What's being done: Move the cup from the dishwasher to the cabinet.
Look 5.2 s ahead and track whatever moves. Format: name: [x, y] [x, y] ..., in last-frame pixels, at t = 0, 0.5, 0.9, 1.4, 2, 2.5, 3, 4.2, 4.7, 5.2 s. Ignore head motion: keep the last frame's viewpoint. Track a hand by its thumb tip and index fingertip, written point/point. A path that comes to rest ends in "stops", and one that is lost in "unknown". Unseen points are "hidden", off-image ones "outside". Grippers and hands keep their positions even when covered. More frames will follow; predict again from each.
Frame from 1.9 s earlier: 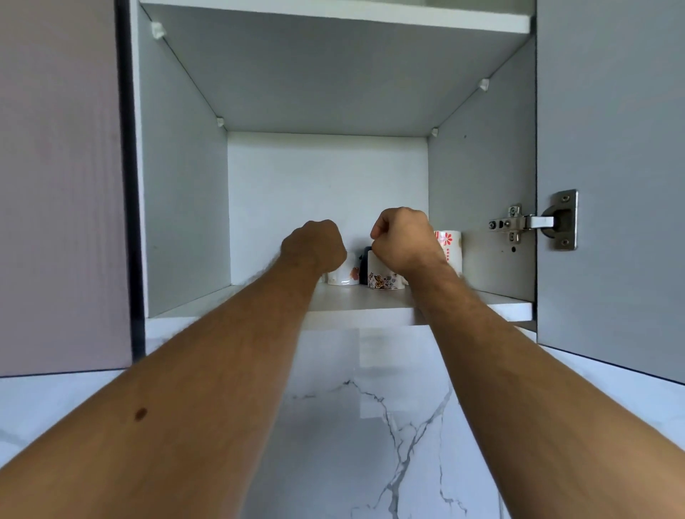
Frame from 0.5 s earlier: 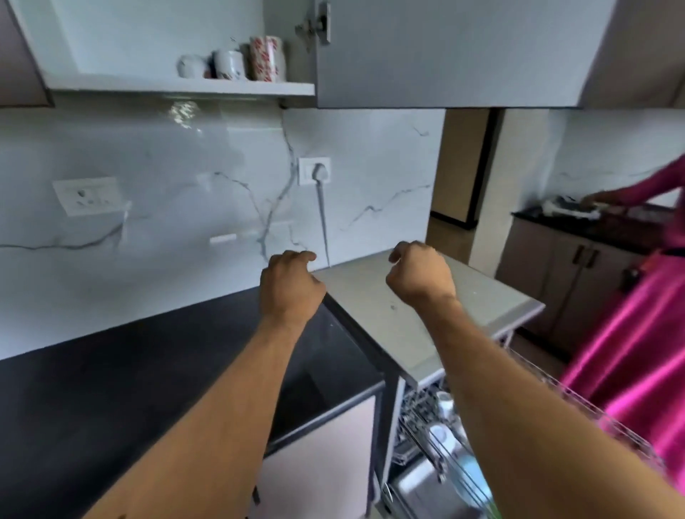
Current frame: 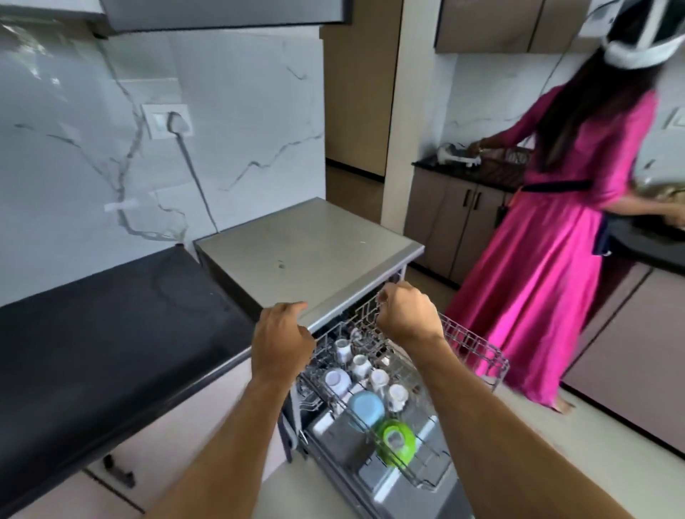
white mug with blue flowers: [379, 379] [379, 379] [379, 379] [379, 379] [379, 379] [381, 378] [384, 370] [283, 330] outside outside
small white patterned cup: [397, 397] [397, 397] [397, 397] [397, 397] [397, 397] [390, 392] [411, 389] [353, 327] [126, 264] outside
left hand: [293, 330]/[302, 302] [392, 363]/[395, 338] [375, 389]/[376, 369] [375, 381]/[372, 361] [377, 389]/[381, 367] [379, 387]/[381, 369] [391, 379]/[381, 361] [299, 334]/[270, 306] [15, 266]/outside outside
right hand: [388, 308]/[382, 300] [486, 351]/[470, 343] [468, 368]/[453, 364] [431, 389]/[413, 375] [403, 397]/[385, 380] [404, 395]/[390, 388] [406, 394]/[409, 376] [340, 341]/[350, 310] [98, 275]/[118, 246] outside

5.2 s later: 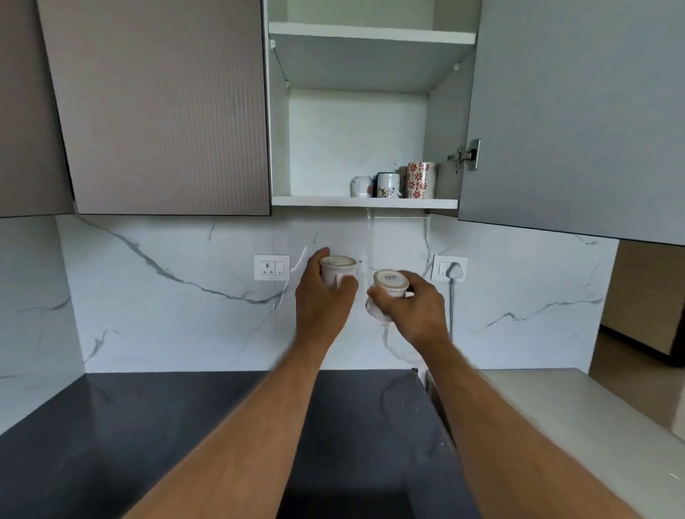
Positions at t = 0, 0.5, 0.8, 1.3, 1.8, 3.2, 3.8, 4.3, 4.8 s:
white mug with blue flowers: [337, 271] [342, 176] [344, 164] [352, 187] [355, 187] [358, 186] [368, 189] stops
small white patterned cup: [387, 293] [383, 183] [381, 170] [364, 166] [364, 175] [371, 187] hidden hidden hidden
left hand: [349, 276]/[331, 247] [353, 171]/[334, 161] [351, 156]/[347, 160] [355, 175]/[354, 179] [365, 182]/[355, 186] [361, 186]/[349, 187] [360, 188]/[348, 187] [363, 193]/[352, 190] [361, 194]/[350, 189]
right hand: [371, 290]/[385, 279] [370, 174]/[381, 179] [368, 160]/[380, 167] [354, 161]/[364, 167] [363, 167]/[364, 172] [370, 167]/[373, 171] [360, 175]/[363, 175] [363, 175]/[366, 175] [361, 164]/[369, 166]

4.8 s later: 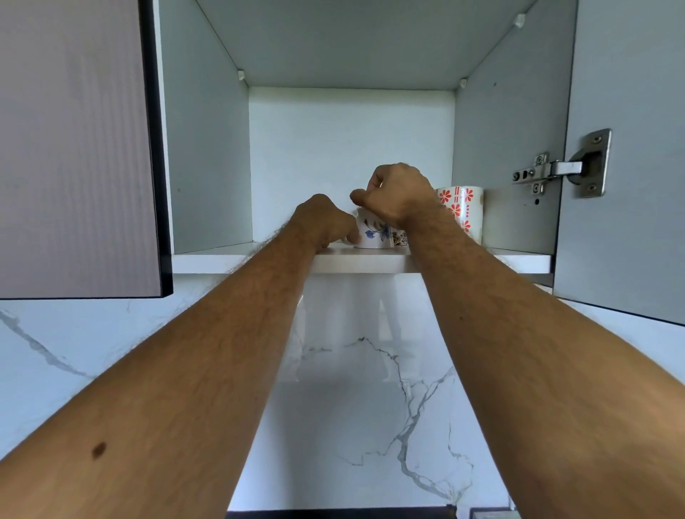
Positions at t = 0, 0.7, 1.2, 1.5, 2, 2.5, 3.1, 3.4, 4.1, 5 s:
left hand: [356, 241]/[339, 233] [307, 231]/[299, 198] outside/[316, 486] outside unknown
right hand: [356, 190]/[370, 194] [403, 196]/[415, 214] [489, 441]/[523, 447] outside unknown

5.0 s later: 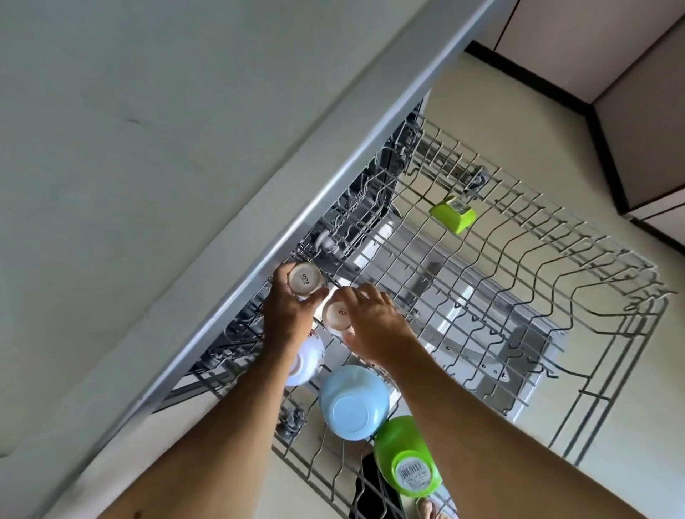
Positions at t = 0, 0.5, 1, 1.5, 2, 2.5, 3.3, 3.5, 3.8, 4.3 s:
small white teacup with blue motif: [306, 280] [308, 302] outside hidden hidden hidden hidden hidden hidden hidden
white rounded cup: [339, 316] [383, 311] [527, 502] hidden hidden hidden hidden hidden hidden hidden
left hand: [332, 290]/[303, 270] [340, 314]/[313, 289] outside unknown
right hand: [346, 328]/[338, 288] [372, 341]/[390, 296] outside/[547, 459] unknown

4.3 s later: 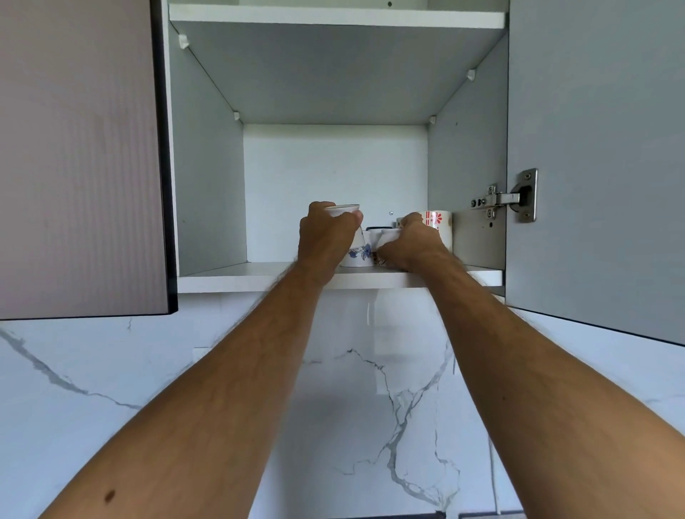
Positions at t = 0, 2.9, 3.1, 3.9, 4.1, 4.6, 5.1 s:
small white teacup with blue motif: [346, 223] [313, 251] stops
right hand: [383, 242]/[403, 227] [362, 207]/[364, 209] [364, 207]/[366, 203] [368, 208]/[375, 208] [374, 207]/[382, 208] [421, 299]/[439, 322] outside

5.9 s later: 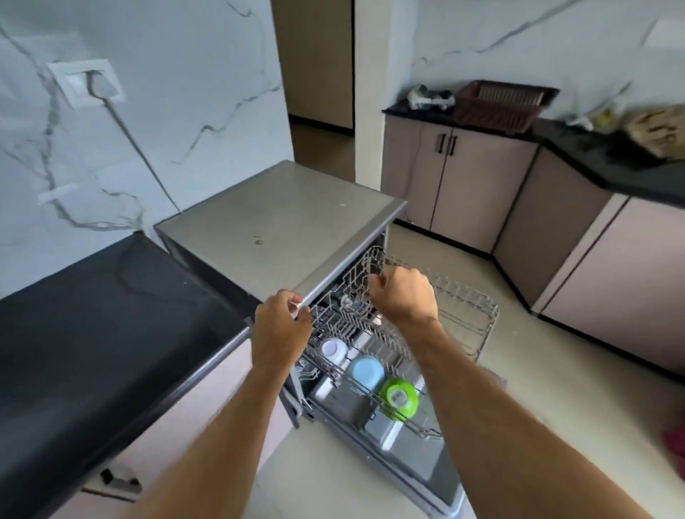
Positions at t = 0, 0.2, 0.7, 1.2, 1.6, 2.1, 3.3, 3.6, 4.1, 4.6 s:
small lavender bowl: [333, 351] [333, 351] [333, 351] [333, 351] [333, 351] [336, 350] [349, 317] [345, 309] [298, 279] [132, 240]
light blue bowl: [365, 373] [365, 373] [365, 373] [365, 373] [365, 373] [361, 372] [383, 341] [388, 317] [355, 266] [231, 205]
left hand: [305, 307]/[303, 300] [333, 327]/[332, 319] [364, 345]/[358, 334] [347, 348]/[341, 332] [341, 352]/[335, 329] [340, 361]/[326, 337] [363, 331]/[338, 303] [368, 319]/[333, 294] [329, 288]/[272, 271] [188, 247]/[104, 226]
right hand: [377, 271]/[385, 292] [410, 292]/[415, 314] [417, 311]/[419, 320] [384, 356]/[376, 341] [374, 370]/[362, 349] [372, 374]/[353, 352] [376, 353]/[390, 316] [381, 332]/[397, 295] [342, 282]/[370, 242] [210, 234]/[253, 175]

